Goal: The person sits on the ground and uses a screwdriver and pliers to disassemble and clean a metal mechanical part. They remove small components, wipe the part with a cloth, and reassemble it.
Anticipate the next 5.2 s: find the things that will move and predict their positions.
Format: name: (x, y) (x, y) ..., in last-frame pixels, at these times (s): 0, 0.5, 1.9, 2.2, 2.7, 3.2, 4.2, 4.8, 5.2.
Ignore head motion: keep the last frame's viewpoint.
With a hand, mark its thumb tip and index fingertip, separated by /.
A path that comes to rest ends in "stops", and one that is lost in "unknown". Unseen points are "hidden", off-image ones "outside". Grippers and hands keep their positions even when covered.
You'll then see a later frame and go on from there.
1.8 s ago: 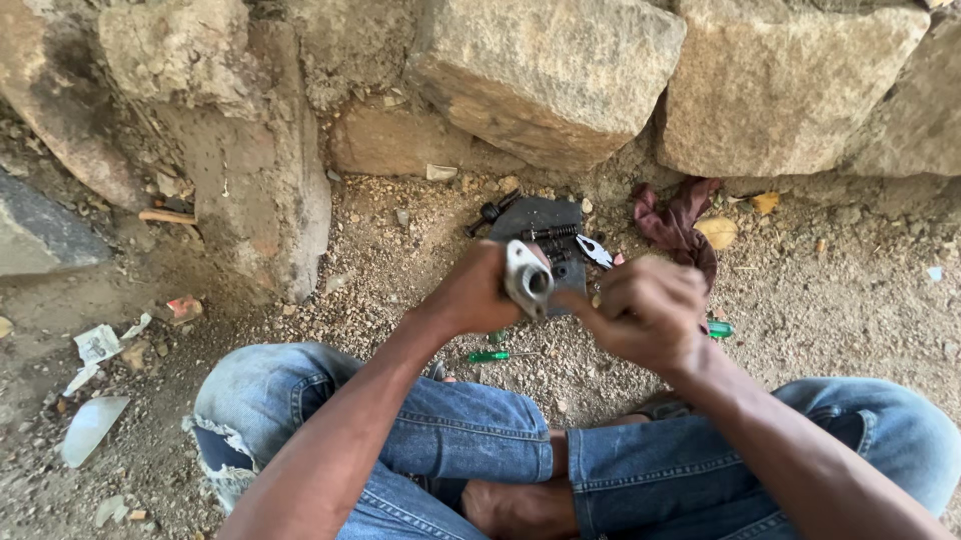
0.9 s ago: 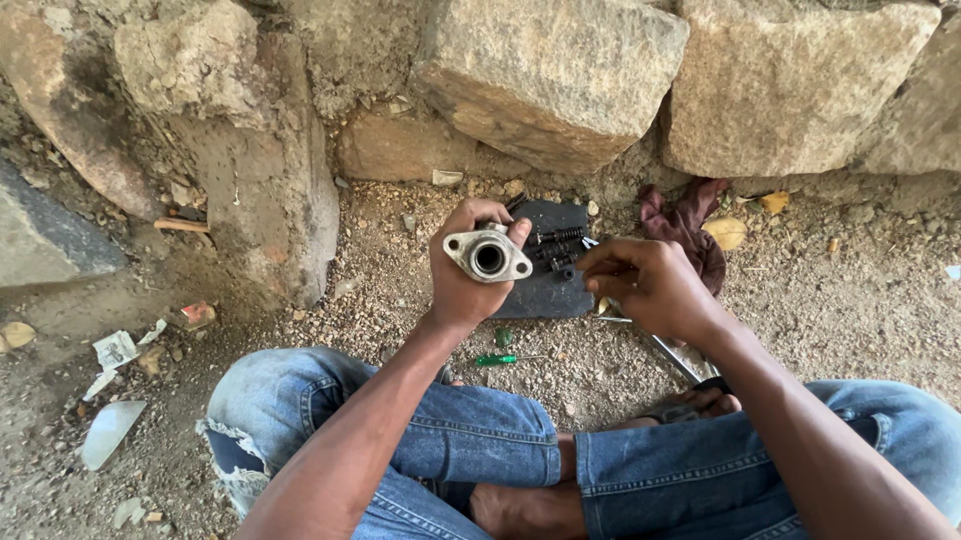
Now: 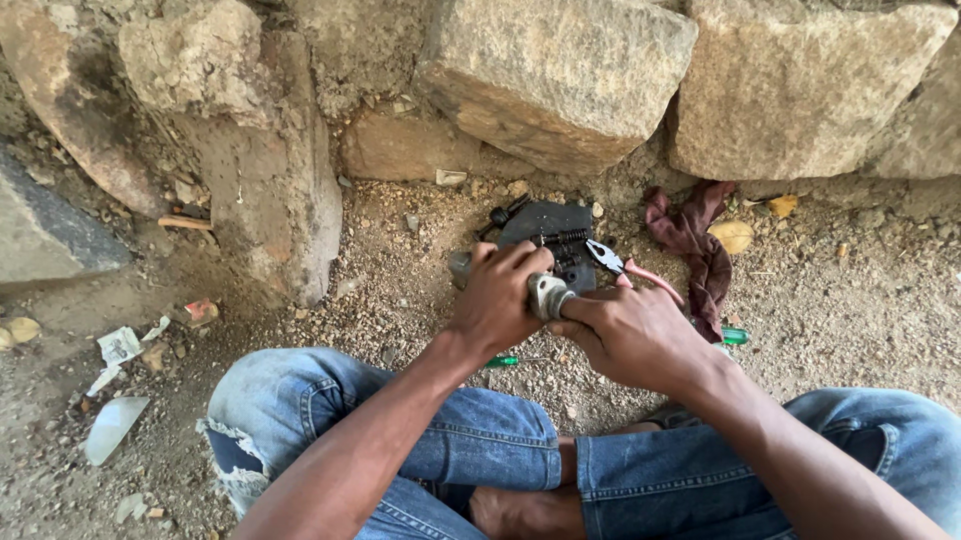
metal brake master cylinder body: (533, 289) (538, 278) (511, 295) (517, 295) (513, 300) (496, 283) (533, 304) (516, 317) (505, 328)
small teal piece of sandpaper: hidden hidden (592, 338) (609, 323) (606, 319) (690, 278) hidden hidden hidden
left hand: (562, 311)/(547, 275) (559, 290)/(536, 280) (553, 296)/(554, 271) (555, 301)/(555, 265) (548, 300)/(554, 269) (528, 291)/(521, 275) (535, 342)/(555, 302) (519, 348)/(549, 313) (517, 357)/(544, 332)
right hand: (559, 335)/(571, 324) (601, 303)/(584, 321) (558, 285)/(567, 282) (598, 280)/(599, 268) (576, 270)/(573, 272) (681, 227)/(688, 226) (623, 278)/(606, 247) (593, 301)/(597, 287) (570, 327)/(561, 317)

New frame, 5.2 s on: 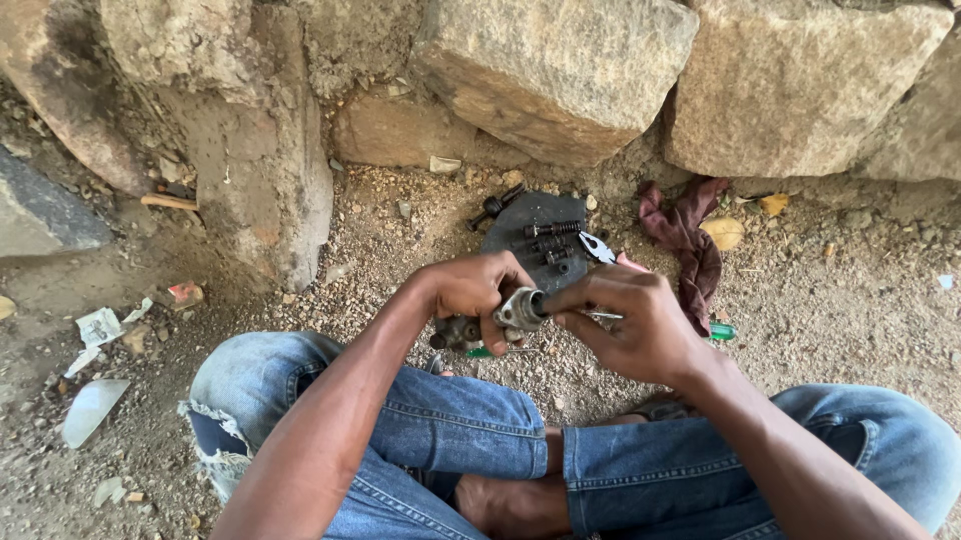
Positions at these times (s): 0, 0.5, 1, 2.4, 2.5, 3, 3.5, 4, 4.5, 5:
metal brake master cylinder body: (495, 318) (497, 315) (492, 333) (549, 300) (550, 292) (538, 286) (541, 283) (532, 283) stops
left hand: (507, 348)/(534, 324) (504, 347)/(534, 318) (495, 356)/(521, 328) (556, 357)/(555, 290) (540, 318)/(542, 286) (555, 298)/(529, 295) (554, 303)/(536, 295) (568, 293)/(522, 282) (559, 293)/(528, 283) (551, 286)/(526, 281)
right hand: (560, 319)/(552, 308) (564, 312)/(552, 278) (538, 341)/(515, 285) (581, 276)/(589, 203) (585, 270)/(598, 193) (591, 295)/(583, 214) (564, 309)/(573, 199) (569, 289)/(580, 199) (560, 295)/(585, 198) (566, 303)/(559, 216)

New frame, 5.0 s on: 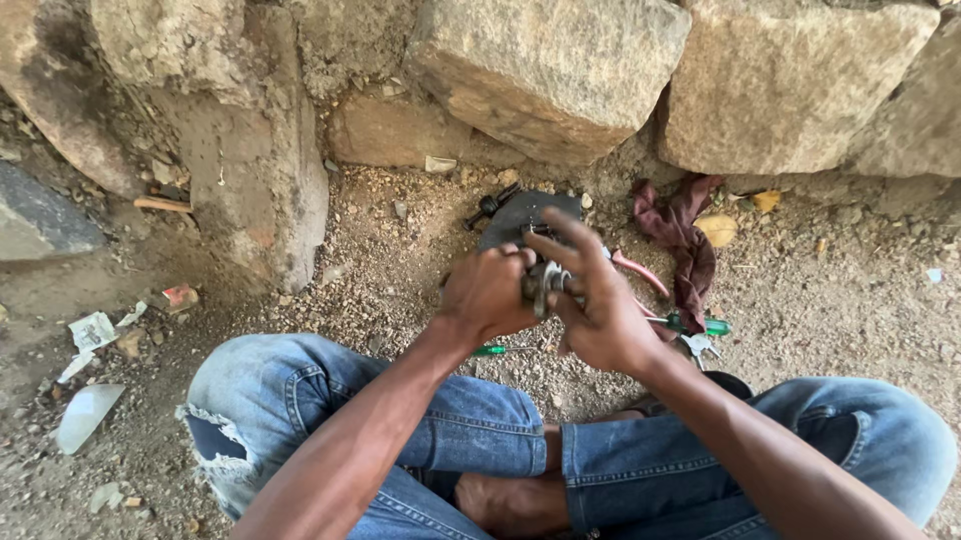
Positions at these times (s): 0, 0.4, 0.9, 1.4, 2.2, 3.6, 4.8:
metal brake master cylinder body: (529, 283) (529, 285) (531, 287) (508, 269) (493, 325) (495, 270) (513, 259)
left hand: (548, 284)/(523, 279) (546, 288)/(524, 290) (550, 291)/(522, 277) (539, 271)/(518, 255) (521, 358)/(538, 343) (517, 281)/(526, 266) (560, 253)/(538, 241)
right hand: (564, 301)/(555, 214) (566, 311)/(544, 215) (562, 307)/(542, 230) (599, 246)/(593, 192) (534, 385)/(539, 274) (564, 292)/(583, 209) (608, 302)/(581, 265)

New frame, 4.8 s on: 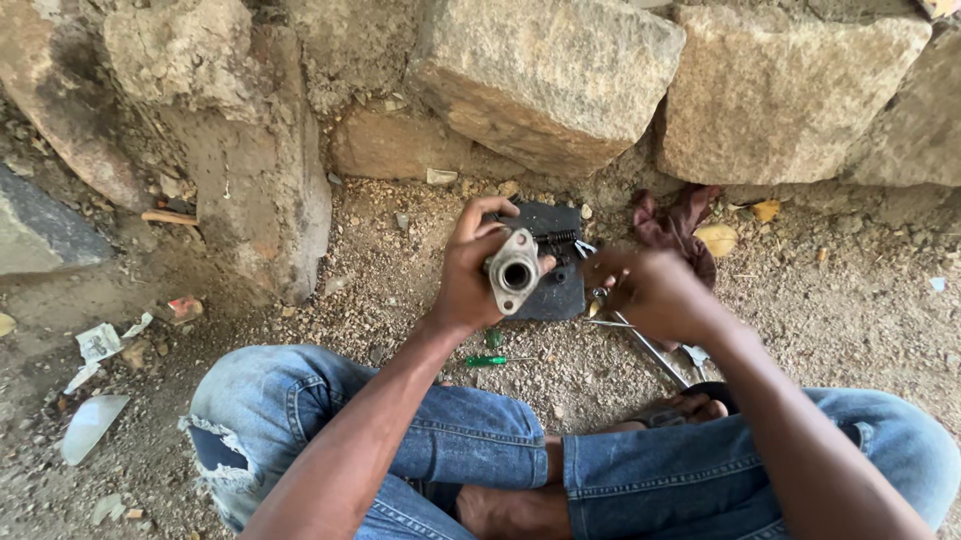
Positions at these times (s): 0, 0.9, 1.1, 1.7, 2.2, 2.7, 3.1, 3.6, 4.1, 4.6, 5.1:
metal brake master cylinder body: (514, 270) (529, 279) (531, 277) (514, 246) (466, 242) (493, 262) (502, 269) (506, 293) (513, 301) (510, 302) (507, 295)
small green screwdriver: (494, 360) (494, 360) (494, 360) (494, 360) (494, 360) (501, 365) (571, 262) (608, 238) (571, 268) (583, 261) (572, 276)
left hand: (560, 264)/(538, 251) (531, 281)/(533, 265) (534, 275)/(535, 261) (516, 231)/(519, 229) (468, 199)/(481, 207) (485, 215)/(500, 218) (516, 239)/(520, 225) (504, 237)/(519, 256) (522, 244)/(532, 256) (530, 261)/(534, 261) (530, 255)/(532, 259)
right hand: (609, 312)/(582, 275) (566, 307)/(548, 300) (560, 305)/(558, 296) (612, 284)/(600, 273) (544, 330)/(536, 321) (523, 362)/(524, 357) (598, 271)/(577, 274) (603, 228)/(600, 228) (557, 266)/(564, 255) (570, 261)/(580, 255) (560, 268)/(575, 261)

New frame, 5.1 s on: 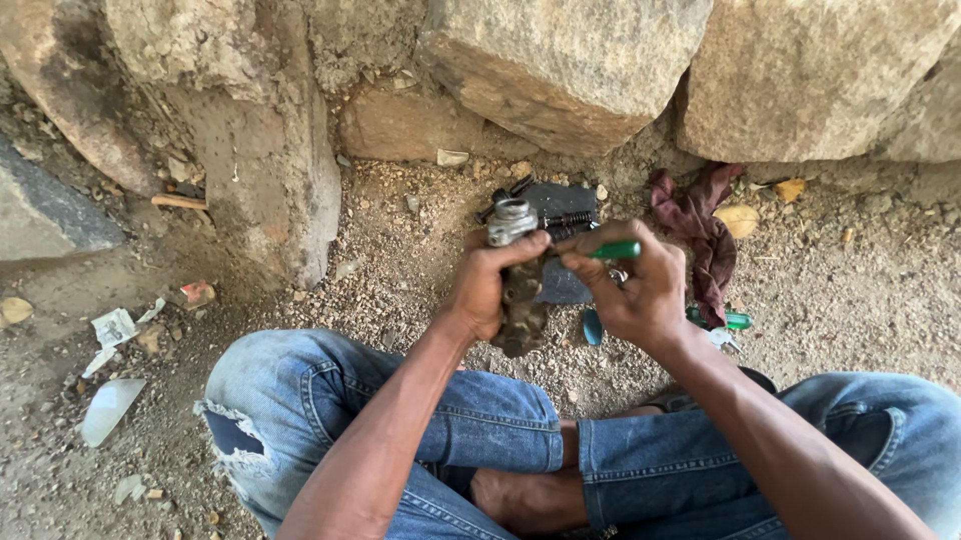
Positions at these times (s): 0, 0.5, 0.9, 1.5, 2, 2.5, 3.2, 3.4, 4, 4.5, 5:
metal brake master cylinder body: (520, 279) (505, 274) (501, 273) (510, 274) (507, 279) (510, 278) (508, 272) (512, 272) (506, 282) (511, 285) (510, 293)
small green screwdriver: (601, 252) (600, 255) (597, 258) (584, 267) (585, 272) (582, 266) (577, 267) (565, 262) (569, 280) (578, 280) (573, 287)
left hand: (543, 238)/(545, 241) (522, 237)/(531, 228) (521, 241)/(528, 219) (517, 239)/(528, 224) (520, 246)/(534, 233) (514, 240)/(527, 228) (525, 246)/(527, 226) (528, 245)/(532, 225) (505, 246)/(520, 236) (511, 244)/(527, 238) (509, 251)/(526, 250)
right hand: (575, 250)/(590, 243) (572, 256)/(587, 253) (569, 261)/(579, 256) (558, 267)/(560, 258) (577, 272)/(575, 269) (559, 260)/(563, 257) (561, 263)/(563, 263) (561, 264)/(567, 262) (550, 279)/(553, 274) (554, 273)/(555, 275) (552, 283)/(552, 286)

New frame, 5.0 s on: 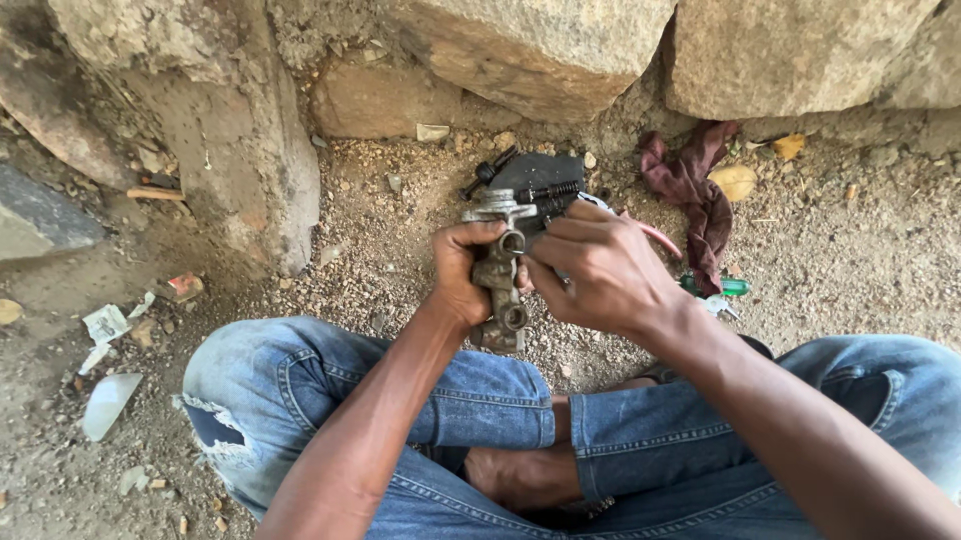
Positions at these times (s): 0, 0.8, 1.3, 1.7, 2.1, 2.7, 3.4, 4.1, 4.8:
metal brake master cylinder body: (500, 270) (494, 260) (494, 235) (493, 251) (492, 279) (472, 251) (479, 250) (477, 250) (491, 255)
small green screwdriver: (548, 261) (551, 252) (561, 261) (566, 256) (570, 251) (577, 243) (595, 248) (584, 264) (541, 241)
left hand: (496, 227)/(515, 225) (509, 243)/(516, 220) (513, 235)/(506, 221) (518, 232)/(515, 223) (517, 239)/(520, 242) (472, 205)/(485, 207) (472, 204)/(495, 204) (462, 209)/(499, 195) (492, 211)/(505, 213)
right hand: (539, 257)/(539, 260) (544, 255)/(546, 259) (540, 240)/(540, 256) (529, 243)/(527, 253) (529, 250)/(552, 259) (576, 239)/(567, 251) (555, 247)/(562, 238) (575, 277)/(545, 239) (539, 249)/(529, 235)

